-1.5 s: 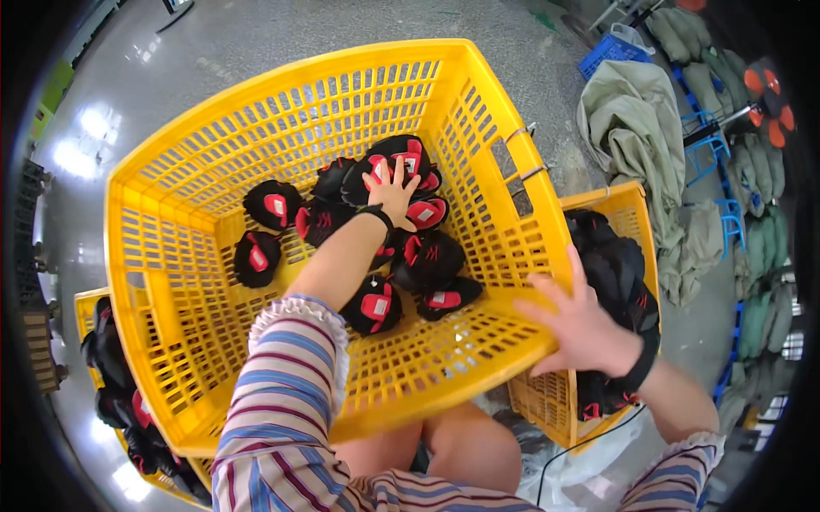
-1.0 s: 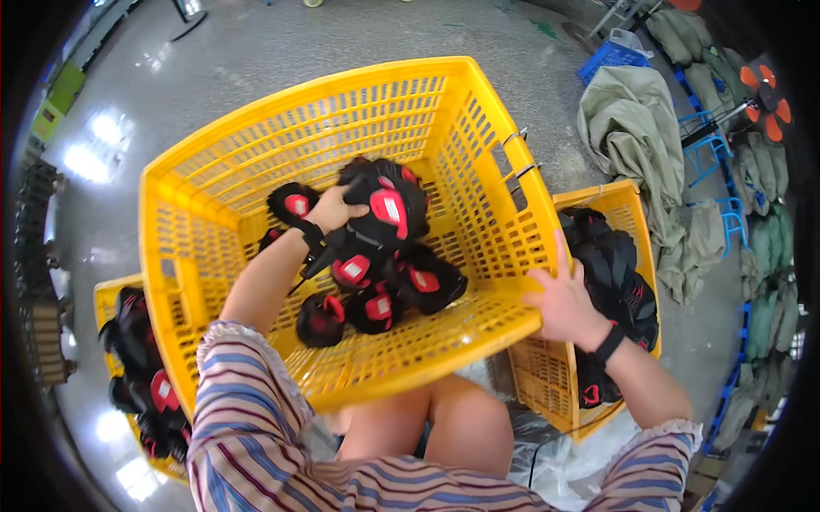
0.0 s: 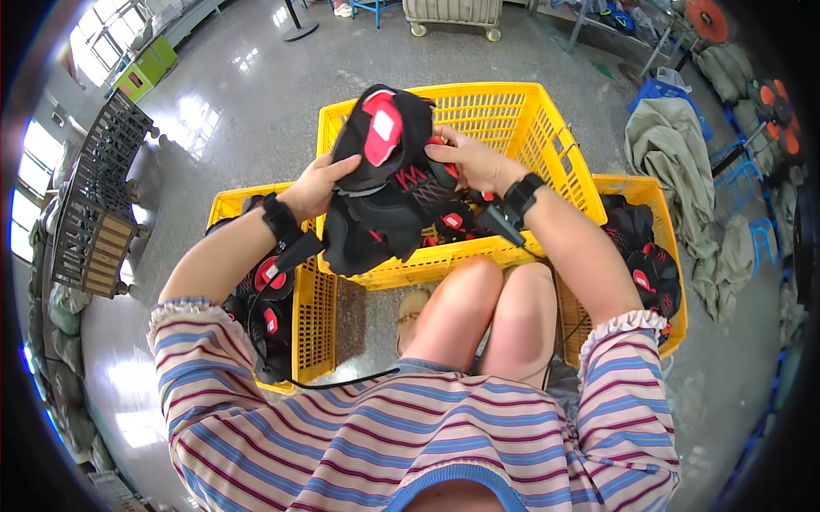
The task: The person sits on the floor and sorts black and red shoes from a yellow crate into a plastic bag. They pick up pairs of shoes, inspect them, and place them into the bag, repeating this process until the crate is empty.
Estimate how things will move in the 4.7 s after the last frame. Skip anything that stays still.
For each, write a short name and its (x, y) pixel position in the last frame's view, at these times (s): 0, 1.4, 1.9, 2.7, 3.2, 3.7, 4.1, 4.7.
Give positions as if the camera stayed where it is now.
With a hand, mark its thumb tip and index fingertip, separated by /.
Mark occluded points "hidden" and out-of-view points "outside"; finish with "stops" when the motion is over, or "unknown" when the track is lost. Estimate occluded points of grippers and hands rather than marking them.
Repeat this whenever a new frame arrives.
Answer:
black and red shoe upper: (416, 186) (484, 116) (425, 196) (489, 192) (516, 152) (389, 270) (329, 287) (289, 299)
black and red shoe upper: (378, 131) (355, 138) (318, 149) (340, 219) (336, 145) (341, 181) (203, 310) (202, 304)
left hand: (360, 155)/(374, 155) (330, 208)/(358, 181) (329, 212)/(333, 187) (315, 221)/(308, 222) (294, 165)/(302, 153) (302, 195)/(313, 183) (180, 324)/(175, 316) (263, 318)/(267, 318)
right hand: (424, 150)/(414, 147) (521, 122)/(474, 109) (474, 158)/(421, 160) (490, 140)/(454, 143) (484, 151)/(487, 124) (406, 239)/(364, 213) (333, 261)/(321, 247) (273, 279)/(274, 248)

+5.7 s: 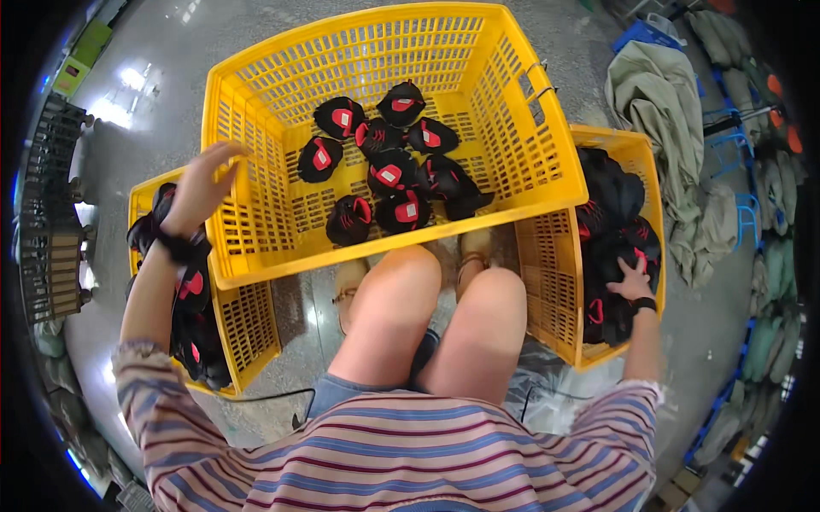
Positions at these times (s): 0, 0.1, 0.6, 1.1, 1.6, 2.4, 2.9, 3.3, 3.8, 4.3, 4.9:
large yellow plastic crate: (384, 143) (384, 143) (384, 143) (407, 149) (391, 127) stops
black and red shoe upper: (442, 177) (442, 177) (461, 185) (454, 138) (428, 80) (319, 192) (259, 234) (155, 295) (183, 292) stops
black and red shoe upper: (469, 201) (469, 201) (469, 201) (444, 162) (385, 148) (234, 157) (112, 350) (149, 363) (188, 400) (188, 400) (210, 395)
left hand: (229, 175)/(234, 163) (350, 164)/(370, 135) (459, 225)/(468, 188) (445, 159)/(445, 152) (370, 96)/(398, 97) (180, 199)/(236, 161) (113, 383)/(106, 357) (149, 413)/(141, 385) (214, 318)/(177, 306) (240, 401)/(226, 399) (253, 395)/(245, 392)
right hand: (611, 295)/(624, 266) (635, 282)/(642, 258) (573, 228)/(571, 208) (554, 204)/(548, 177) (469, 72)/(460, 55) (322, 206)/(278, 162) (238, 222)/(230, 227) (131, 288)/(160, 267) (620, 73)/(594, 47) (637, 286)/(640, 279) (714, 304)/(707, 309)

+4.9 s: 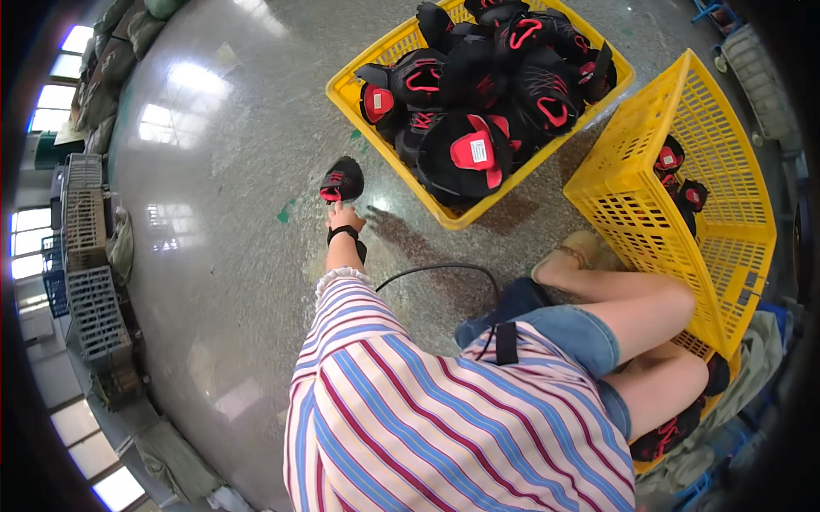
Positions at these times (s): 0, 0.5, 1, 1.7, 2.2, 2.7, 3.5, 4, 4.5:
large yellow plastic crate: (673, 205) (673, 205) (673, 205) (676, 199) (672, 206) (679, 204) (705, 205) stops
black and red shoe upper: (341, 180) (335, 195) (371, 91) hidden hidden hidden hidden hidden hidden
black and red shoe upper: (640, 155) (640, 155) (640, 155) (640, 155) (640, 155) (685, 198) (733, 250) (733, 157) (760, 215)
black and red shoe upper: (624, 146) (624, 146) (624, 146) (624, 146) (627, 138) (672, 157) (712, 160) (716, 177) (707, 238)
black and red shoe upper: (665, 189) (665, 189) (665, 189) (665, 189) (665, 189) (702, 203) (774, 296) (787, 233) (744, 310)
left hand: (360, 224)/(350, 212) (358, 224)/(346, 210) (381, 119)/(389, 122) (681, 62)/(677, 58) (659, 189)/(652, 154) (702, 197)/(703, 192) (753, 165)/(767, 185) (729, 131)/(743, 158) (765, 160)/(771, 188)

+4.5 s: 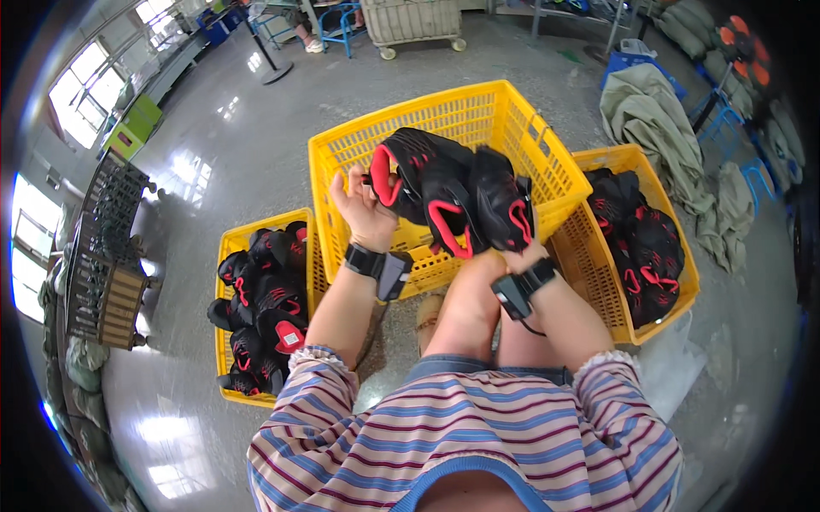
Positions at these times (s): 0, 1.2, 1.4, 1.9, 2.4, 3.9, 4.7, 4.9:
large yellow plastic crate: (442, 179) (442, 179) (442, 179) (442, 179) (439, 191) (461, 199) (435, 183) (435, 183)
black and red shoe upper: (404, 169) (215, 297) (205, 302) (222, 312) hidden hidden hidden hidden
black and red shoe upper: (451, 205) (596, 185) hidden hidden hidden hidden hidden hidden
black and red shoe upper: (502, 198) (600, 192) hidden hidden hidden hidden hidden hidden
black and red shoe upper: (422, 260) (422, 260) (422, 260) (422, 260) (422, 260) (474, 257) (435, 174) (415, 135)
black and red shoe upper: (464, 246) (464, 246) (464, 246) (464, 246) (464, 246) (503, 234) (479, 160) (558, 122)
left hand: (336, 171)/(361, 167) (221, 291)/(209, 282) (201, 316)/(186, 312) (225, 311)/(221, 315) (352, 184)/(354, 170) (487, 251)/(492, 242) (468, 152)/(468, 115) (386, 138)/(375, 137)
right hand: (506, 189)/(488, 175) (615, 171)/(619, 164) (607, 181)/(608, 165) (660, 207)/(664, 192) (569, 220)/(560, 198) (561, 217)/(558, 212) (490, 163)/(490, 130) (572, 135)/(558, 129)

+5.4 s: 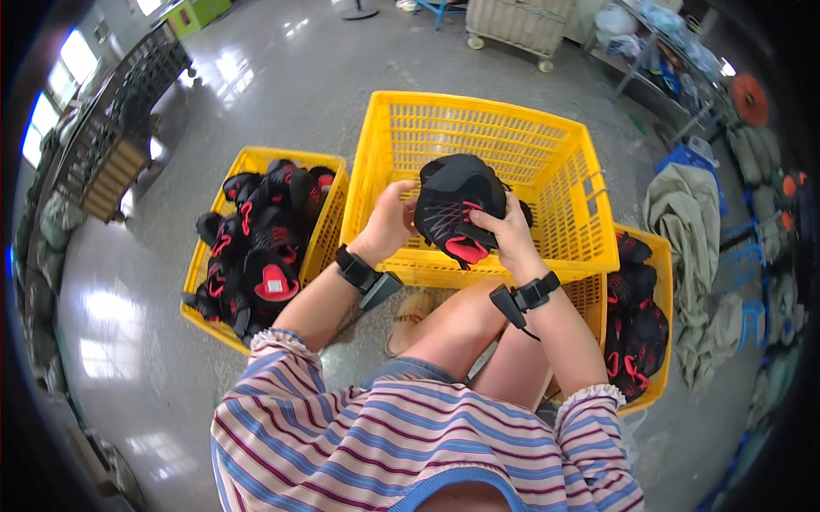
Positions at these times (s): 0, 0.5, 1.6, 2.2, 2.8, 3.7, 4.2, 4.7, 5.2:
large yellow plastic crate: (480, 189) (480, 189) (483, 214) (490, 216) (494, 214) (488, 196) stops
black and red shoe upper: (459, 207) (264, 167) hidden hidden hidden hidden hidden hidden hidden
black and red shoe upper: (476, 225) (476, 225) (470, 228) (465, 208) (488, 223) (465, 179) (436, 131) (408, 185) (482, 170)
black and red shoe upper: (498, 196) (498, 196) (498, 196) (490, 190) (506, 202) (546, 217) (505, 159) (474, 185) (543, 219)
black and red shoe upper: (520, 217) (520, 217) (520, 217) (520, 217) (535, 224) (557, 143) (554, 226) (539, 249) (561, 219)
left hand: (427, 206)/(431, 189) (259, 157)/(234, 156) (484, 243)/(491, 230) (486, 224)/(489, 208) (517, 227)/(522, 225) (530, 166)/(541, 150) (442, 149)/(454, 134) (426, 160)/(435, 147) (474, 172)/(497, 178)
right hand: (472, 212)/(485, 191) (582, 248)/(582, 237) (583, 294)/(587, 264) (582, 293)/(586, 270) (581, 289)/(586, 272) (579, 149)/(591, 134) (589, 215)/(568, 195) (567, 216)/(537, 199) (569, 207)/(566, 194)

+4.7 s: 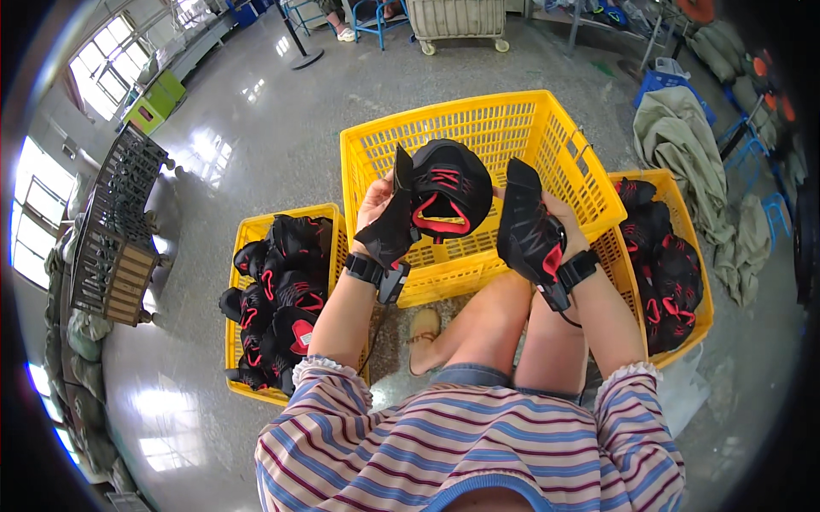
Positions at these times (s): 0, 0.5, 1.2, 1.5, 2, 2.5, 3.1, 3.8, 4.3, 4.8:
large yellow plastic crate: (474, 192) (474, 192) (474, 192) (474, 192) (501, 192) (491, 200) (482, 180) (468, 148) stops
knotted clear plastic bag of shoe uppers: hidden hidden (676, 397) (676, 397) (676, 397) (676, 397) (613, 410) (699, 245) (468, 213) (476, 244)
black and red shoe upper: (391, 211) (456, 172) (665, 299) (676, 272) (678, 230) hidden hidden hidden hidden hidden
black and red shoe upper: (448, 189) (521, 197) (672, 306) (685, 278) (683, 237) hidden hidden hidden hidden hidden
black and red shoe upper: (528, 228) (543, 191) (668, 311) (689, 286) (687, 245) hidden hidden hidden hidden hidden
left hand: (397, 184)/(401, 168) (444, 178)/(469, 174) (659, 268)/(664, 260) (658, 259)/(663, 236) (517, 267)/(530, 240) (485, 251)/(515, 229) (437, 214)/(441, 182) (449, 200)/(448, 157) (458, 209)/(451, 175) (467, 227)/(472, 227)
right hand: (544, 186)/(510, 181) (545, 176)/(539, 165) (680, 319)/(680, 304) (689, 281)/(695, 274) (690, 229)/(692, 224) (698, 299)/(696, 296) (626, 408)/(624, 412) (765, 161)/(760, 164) (510, 198)/(516, 196) (497, 249)/(499, 241)

